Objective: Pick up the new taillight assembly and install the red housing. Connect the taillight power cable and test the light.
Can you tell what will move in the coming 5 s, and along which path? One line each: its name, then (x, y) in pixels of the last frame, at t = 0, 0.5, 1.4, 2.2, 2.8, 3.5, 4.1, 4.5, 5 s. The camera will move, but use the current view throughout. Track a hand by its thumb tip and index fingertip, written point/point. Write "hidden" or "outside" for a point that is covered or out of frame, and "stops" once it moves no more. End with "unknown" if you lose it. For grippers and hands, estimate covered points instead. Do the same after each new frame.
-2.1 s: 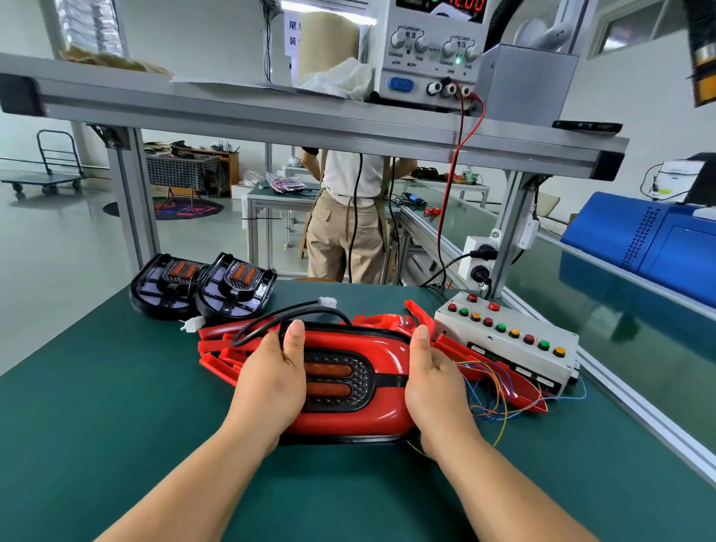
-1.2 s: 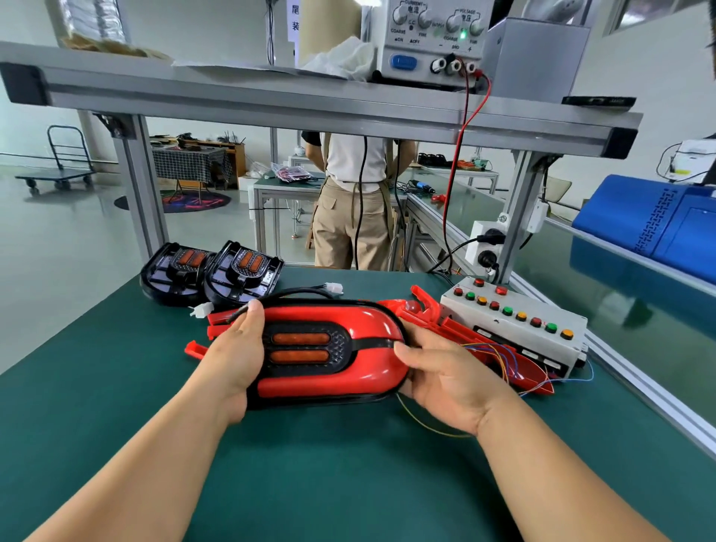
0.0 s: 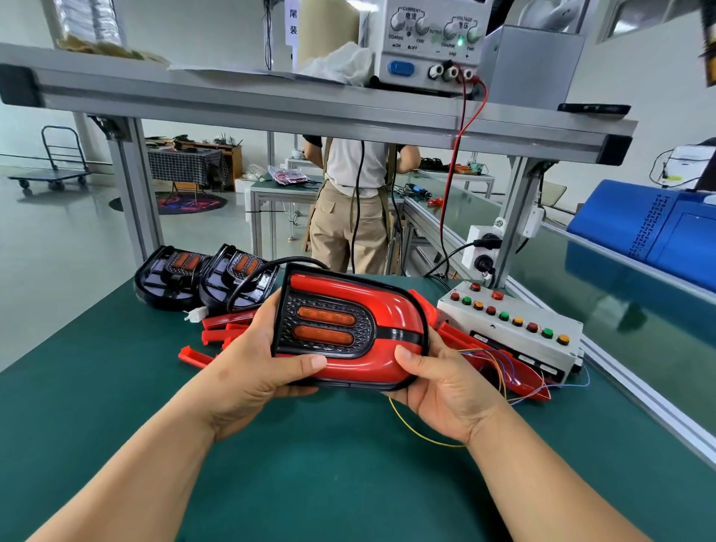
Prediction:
red taillight assembly with black cable: (347, 329) (348, 327) (313, 390) (328, 404) stops
white test connector with colored wires: hidden hidden hidden (398, 353) (397, 358) (445, 305) (395, 320) (404, 316) (381, 327)
left hand: (326, 363)/(317, 295) (329, 351)/(316, 290) (259, 383)/(278, 367) (246, 272)/(249, 275) (266, 297)/(264, 295) (302, 225)/(312, 225) (380, 329)/(423, 296) (389, 316)/(399, 311) (367, 325)/(377, 302)
right hand: (388, 357)/(378, 319) (386, 355)/(380, 317) (366, 392)/(365, 380) (415, 351)/(411, 368) (402, 345)/(405, 349) (414, 309)/(431, 279) (385, 326)/(385, 335) (398, 319)/(398, 329) (390, 327)/(393, 330)

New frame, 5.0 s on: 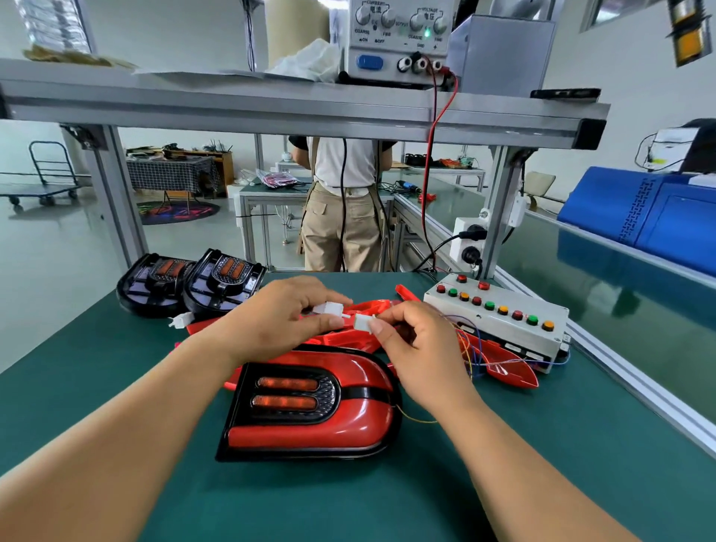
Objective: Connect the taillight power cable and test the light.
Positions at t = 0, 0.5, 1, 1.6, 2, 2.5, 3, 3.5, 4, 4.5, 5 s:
white test connector with colored wires: (364, 323) (359, 321) (353, 326) (353, 326) (354, 327) (361, 337) (367, 345) hidden hidden hidden hidden
left hand: (346, 321)/(357, 298) (351, 338)/(352, 316) (355, 338)/(357, 317) (331, 328)/(337, 320) (335, 328)/(346, 317) (264, 325)/(269, 322) (239, 499)/(254, 328) (270, 463)/(255, 308) stops
right hand: (371, 322)/(374, 325) (369, 318)/(373, 320) (365, 322)/(369, 324) (377, 327)/(373, 331) (376, 326)/(370, 332) (396, 334)/(384, 322) (417, 324)/(426, 317) (392, 307)/(429, 292) (392, 307)/(428, 290) (401, 305)/(447, 293) (403, 308)/(448, 294)

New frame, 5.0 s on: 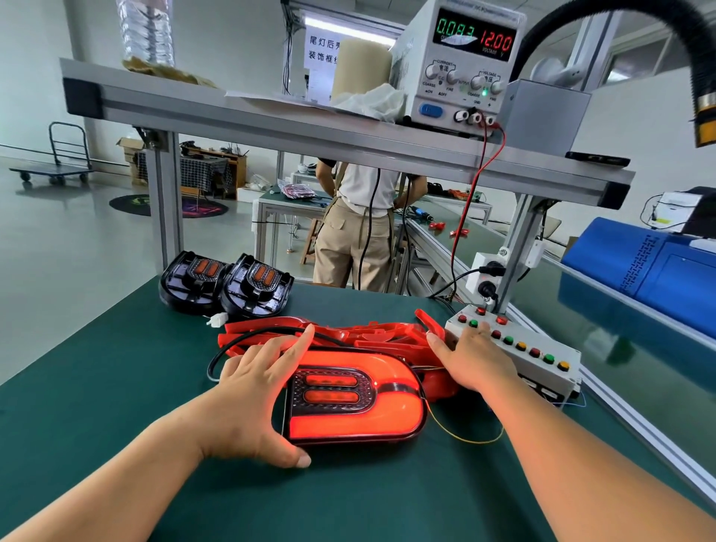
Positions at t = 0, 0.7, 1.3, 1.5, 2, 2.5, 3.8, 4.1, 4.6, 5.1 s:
right hand: (429, 333)/(469, 324) (458, 331)/(497, 333) (483, 355)/(530, 363) (482, 356)/(531, 362) (485, 352)/(528, 360) (483, 354)/(528, 361) (449, 349)/(478, 325) (449, 351)/(476, 326) (449, 353)/(475, 336) (435, 337)/(460, 314)

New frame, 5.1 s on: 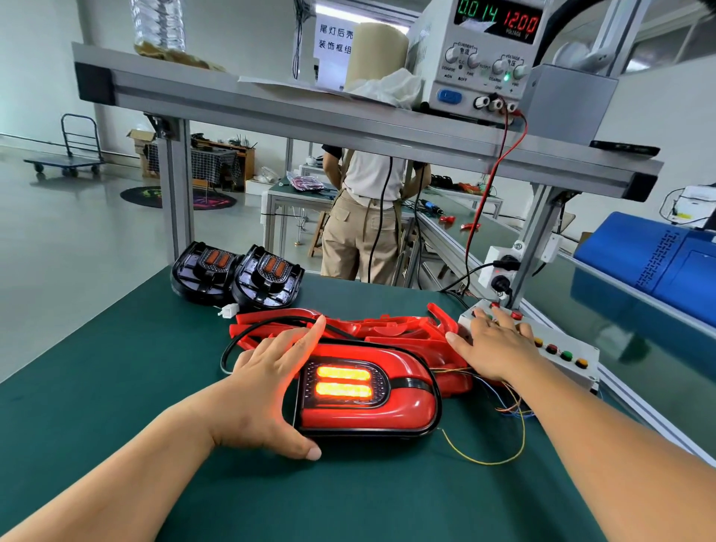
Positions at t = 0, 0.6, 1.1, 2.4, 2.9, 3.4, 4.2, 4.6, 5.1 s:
left hand: (321, 457)/(320, 313) (320, 458)/(321, 314) (320, 458)/(321, 314) (319, 458)/(320, 312) (320, 463)/(322, 313) (347, 355)/(336, 290) (429, 333)/(417, 337) (431, 336)/(403, 334) (421, 305)/(413, 295)
right hand: (448, 331)/(474, 309) (448, 331)/(471, 311) (448, 331)/(471, 311) (446, 331)/(463, 315) (428, 339)/(443, 347) (423, 347)/(425, 356) (423, 335)/(418, 331) (421, 337)/(419, 341) (431, 336)/(422, 327)

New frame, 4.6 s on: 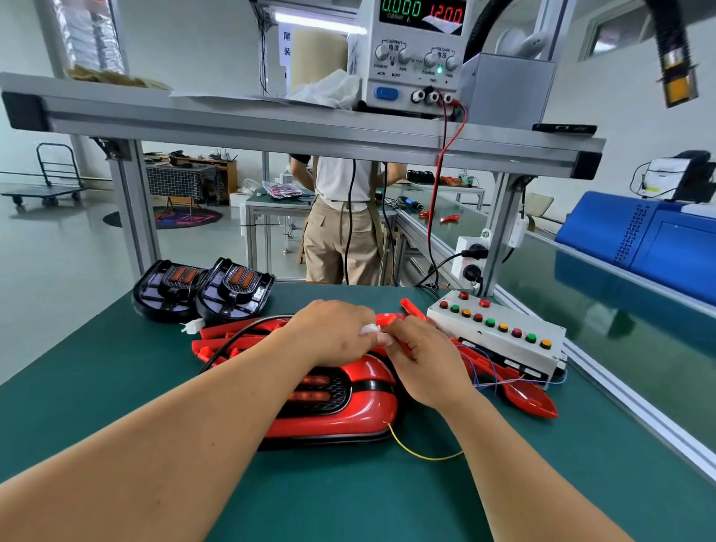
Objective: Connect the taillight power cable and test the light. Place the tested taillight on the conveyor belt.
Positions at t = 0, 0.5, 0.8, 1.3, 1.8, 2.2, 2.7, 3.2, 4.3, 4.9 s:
red taillight assembly with black cable: (327, 399) (327, 399) (327, 399) (327, 399) (324, 395) (321, 396) (318, 401) (324, 389) (505, 290) outside
left hand: (389, 332)/(363, 333) (375, 302)/(372, 293) (410, 312)/(400, 262) (250, 295)/(258, 291) (239, 348)/(254, 356) (220, 337)/(222, 301) (219, 357)/(228, 333) (226, 354)/(231, 328) (475, 314)/(450, 273) (693, 291)/(693, 286)
right hand: (380, 334)/(381, 338) (392, 332)/(385, 323) (368, 331)/(369, 323) (400, 357)/(381, 344) (373, 347)/(376, 365) (363, 356)/(374, 367) (357, 367)/(355, 378) (360, 356)/(352, 354) (554, 304)/(520, 316) outside

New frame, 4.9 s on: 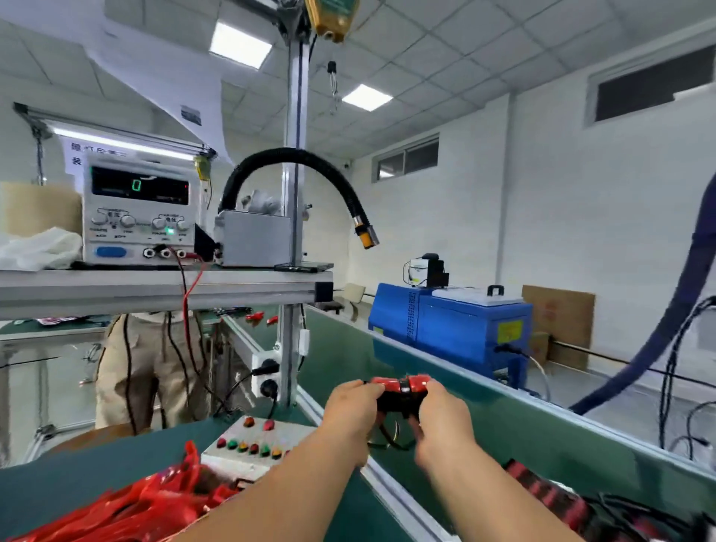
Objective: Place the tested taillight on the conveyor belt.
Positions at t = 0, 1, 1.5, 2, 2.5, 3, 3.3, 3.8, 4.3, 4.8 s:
red taillight assembly with black cable: (401, 393) (363, 364) (473, 404) (533, 480) (527, 492) (525, 487) (525, 487) (525, 487) (525, 487) hidden
left hand: (381, 393)/(383, 387) (347, 387)/(336, 357) (434, 430)/(440, 397) (481, 491)/(497, 454) (482, 489)/(487, 460) (464, 480)/(485, 463) (455, 481)/(476, 459) (394, 476)/(402, 446) (115, 521)/(129, 472) outside
right hand: (420, 381)/(414, 387) (387, 393)/(378, 389) (498, 452)/(487, 447) (550, 530)/(543, 524) outside unknown

